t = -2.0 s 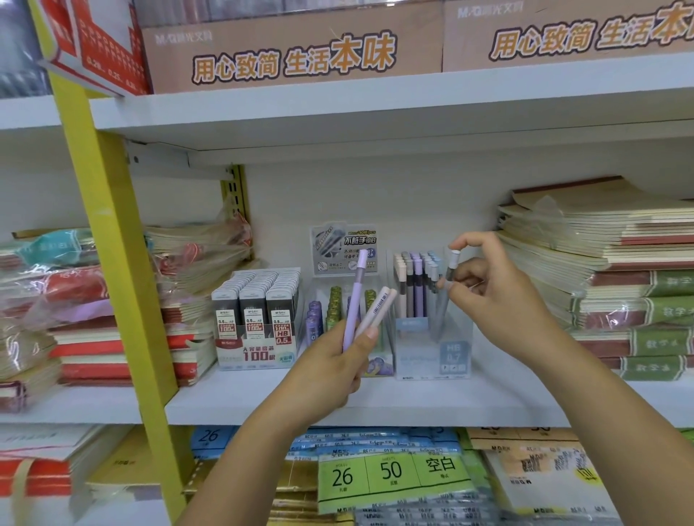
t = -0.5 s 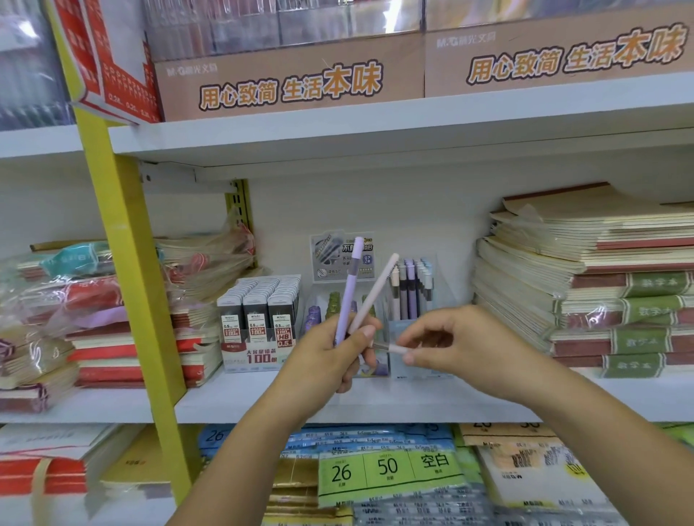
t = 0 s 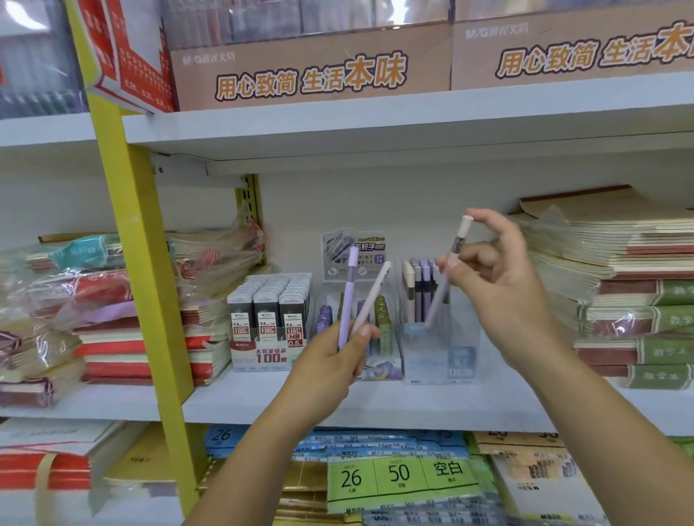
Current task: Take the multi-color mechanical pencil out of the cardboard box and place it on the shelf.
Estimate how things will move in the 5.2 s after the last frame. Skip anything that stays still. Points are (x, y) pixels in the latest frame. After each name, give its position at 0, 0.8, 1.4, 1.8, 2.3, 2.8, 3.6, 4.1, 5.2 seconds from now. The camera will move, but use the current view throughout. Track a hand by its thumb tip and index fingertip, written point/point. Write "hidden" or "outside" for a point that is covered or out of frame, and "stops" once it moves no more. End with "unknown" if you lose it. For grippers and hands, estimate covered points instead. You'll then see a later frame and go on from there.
pale pink mechanical pencil: (447, 273) (416, 304) hidden hidden hidden hidden hidden hidden hidden
pale pink mechanical pencil: (367, 308) (356, 315) (391, 313) (411, 335) (425, 329) (445, 264) (421, 302) hidden hidden
purple mechanical pencil: (348, 299) (338, 305) (368, 306) (345, 297) (352, 299) (351, 309) (359, 313) (372, 313) (438, 306)
left hand: (363, 324)/(380, 336) (351, 330)/(368, 342) (384, 334)/(402, 342) (366, 332)/(374, 343) (367, 328)/(372, 331) (351, 324)/(364, 338) (355, 330)/(364, 347) (365, 329)/(380, 339) (406, 356)/(403, 316)
right hand: (447, 253)/(467, 210) (409, 294)/(413, 260) (408, 291)/(403, 269) (434, 330)/(423, 317) (425, 336)/(405, 267) (441, 266)/(472, 195) (417, 299)/(421, 253) (422, 287)/(417, 259) (435, 283)/(438, 266)

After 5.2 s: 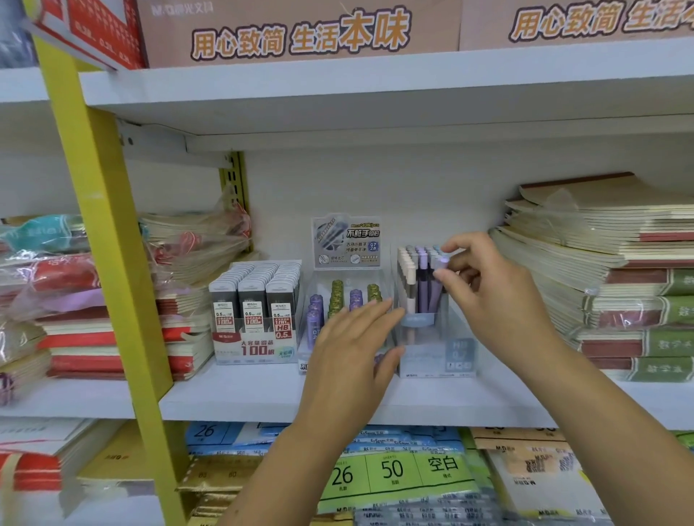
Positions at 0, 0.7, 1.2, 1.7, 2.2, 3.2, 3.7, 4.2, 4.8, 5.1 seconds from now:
purple mechanical pencil: hidden hidden hidden hidden hidden hidden outside (411, 501) (480, 261) (441, 292)
light blue mechanical pencil: hidden hidden hidden hidden hidden hidden outside (402, 470) (383, 266) (376, 280)
grey mechanical pencil: hidden hidden hidden hidden hidden hidden outside (375, 461) (369, 275) (363, 283)
left hand: (402, 349)/(399, 306) (401, 355)/(402, 306) outside outside outside outside outside (404, 505)/outside (393, 303)/(399, 326) (387, 311)/(388, 331)
right hand: (435, 270)/(439, 252) (438, 281)/(442, 235) outside outside outside outside outside (379, 469)/(384, 464) (501, 238)/(515, 214) (436, 273)/(443, 253)

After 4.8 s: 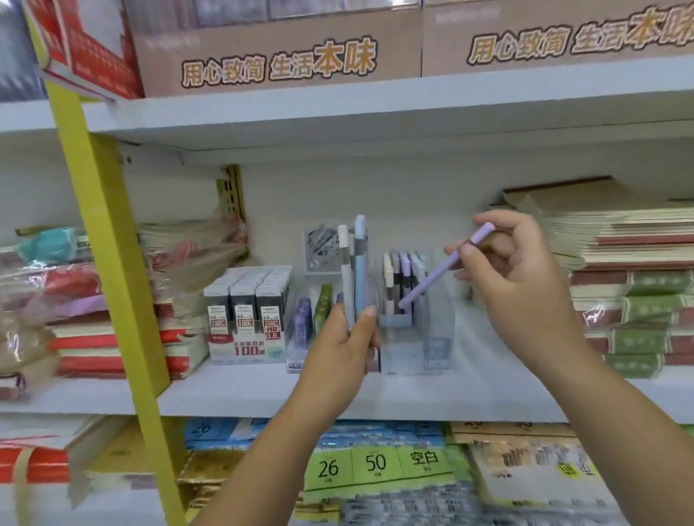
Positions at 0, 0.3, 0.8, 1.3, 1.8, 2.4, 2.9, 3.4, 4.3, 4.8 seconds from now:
purple mechanical pencil: (446, 266) (415, 295) (407, 299) hidden hidden hidden hidden hidden hidden hidden
purple mechanical pencil: hidden hidden hidden (388, 297) (427, 272) (414, 299) hidden hidden hidden hidden
light blue mechanical pencil: (360, 271) (356, 285) (355, 289) (380, 293) (353, 291) (353, 290) (376, 296) (460, 248) (432, 292) (423, 301)
grey mechanical pencil: (347, 280) (344, 287) (341, 293) (361, 294) (336, 293) (343, 293) (366, 296) (346, 292) stops
left hand: (370, 306)/(376, 327) (366, 313)/(368, 332) (362, 320)/(370, 331) (382, 330)/(395, 338) (356, 320)/(352, 335) (358, 318)/(358, 336) (376, 328)/(370, 336) (359, 311)/(368, 322) (354, 311)/(372, 318) (356, 310)/(375, 314)
right hand: (464, 245)/(472, 223) (410, 277)/(413, 258) (413, 277)/(413, 254) (402, 255)/(405, 220) (433, 248)/(438, 231) (407, 278)/(412, 261) (411, 261)/(406, 246) (474, 222)/(497, 201) (433, 271)/(433, 253) (433, 279)/(428, 259)

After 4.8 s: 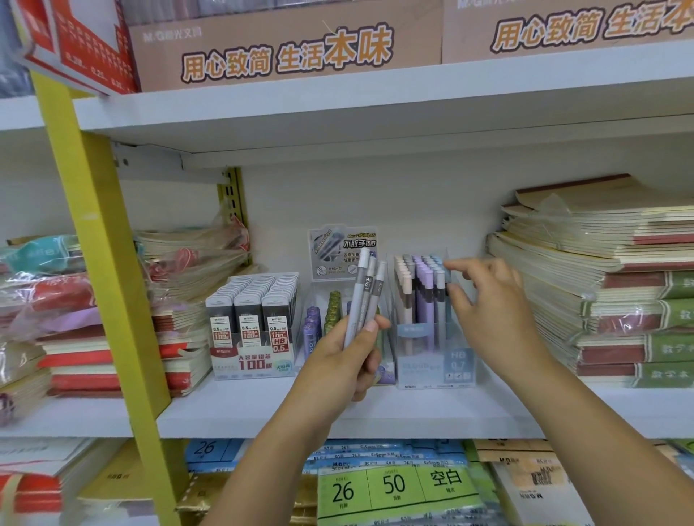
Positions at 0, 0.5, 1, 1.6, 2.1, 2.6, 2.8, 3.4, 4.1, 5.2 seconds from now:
grey mechanical pencil: (371, 309) (404, 308) (438, 270) (419, 299) hidden hidden hidden hidden hidden hidden
grey mechanical pencil: (363, 304) (394, 303) (349, 305) (346, 307) (351, 305) (389, 299) (422, 273) (422, 301) hidden hidden
grey mechanical pencil: (357, 298) (388, 298) (349, 301) (339, 299) (342, 299) (380, 296) (359, 298) (350, 305) (368, 303) (453, 300)
left hand: (371, 319)/(392, 323) (404, 324)/(424, 328) (359, 314)/(379, 321) (347, 313)/(371, 320) (352, 314)/(375, 317) (388, 314)/(413, 319) (368, 313)/(392, 317) (355, 320)/(375, 329) (369, 320)/(389, 329) (407, 353)/(413, 314)
right hand: (450, 284)/(444, 263) (409, 279)/(408, 255) (445, 247)/(454, 222) (415, 280)/(415, 261) (418, 286)/(415, 249) (397, 273)/(398, 245) (448, 238)/(463, 213) (420, 286)/(413, 262) (425, 280)/(417, 253) (454, 273)/(443, 253)

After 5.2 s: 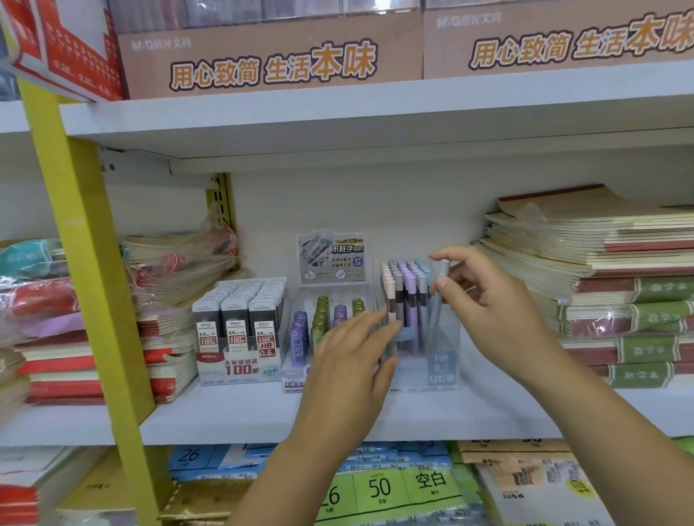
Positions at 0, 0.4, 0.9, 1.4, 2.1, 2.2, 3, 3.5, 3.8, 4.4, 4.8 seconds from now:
light blue mechanical pencil: hidden hidden hidden hidden hidden hidden outside outside outside (390, 355) (467, 270)
light blue mechanical pencil: hidden hidden hidden hidden hidden hidden outside outside outside (370, 310) (345, 273)
grey mechanical pencil: hidden hidden hidden hidden hidden hidden hidden outside outside (385, 330) (359, 287)
purple mechanical pencil: hidden hidden hidden hidden hidden hidden hidden outside outside (377, 326) (353, 287)
left hand: (392, 356)/(399, 318) (392, 355)/(400, 317) (387, 366)/(398, 321) outside outside outside outside outside outside (380, 354)/(396, 368) (360, 310)/(376, 320)
right hand: (437, 278)/(426, 259) (430, 287)/(436, 267) (435, 303)/(420, 278) outside outside outside outside outside outside (395, 318)/(387, 316) (468, 251)/(487, 213)

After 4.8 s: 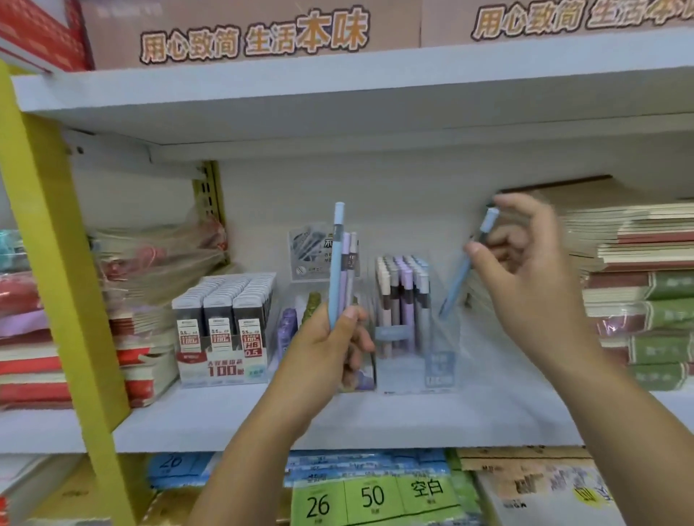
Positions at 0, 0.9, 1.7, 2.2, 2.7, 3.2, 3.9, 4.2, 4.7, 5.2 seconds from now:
light blue mechanical pencil: (467, 264) (438, 299) (433, 307) hidden hidden hidden hidden hidden hidden hidden
light blue mechanical pencil: (335, 267) (342, 283) (344, 281) (398, 293) (501, 239) (437, 304) (436, 310) hidden hidden hidden
grey mechanical pencil: (350, 282) (356, 297) (357, 299) (408, 311) (365, 302) (359, 307) (359, 304) (381, 302) (397, 308) (414, 293)
purple mechanical pencil: (344, 282) (350, 297) (351, 299) (398, 312) (357, 300) (351, 304) (351, 301) (371, 300) (382, 307) (336, 299)
left hand: (351, 307)/(368, 318) (355, 320)/(372, 332) (357, 320)/(376, 331) (396, 339)/(419, 353) (359, 326)/(379, 338) (354, 326)/(373, 334) (356, 324)/(377, 332) (373, 329)/(398, 337) (380, 334)/(406, 342) (338, 316)/(365, 321)
right hand: (468, 242)/(489, 200) (428, 282)/(437, 254) (439, 283)/(432, 263) (415, 257)/(408, 236) (519, 209)/(529, 193) (433, 283)/(432, 260) (438, 291)/(433, 271) (430, 265)/(425, 256) (400, 273)/(417, 258) (417, 268)/(430, 252)

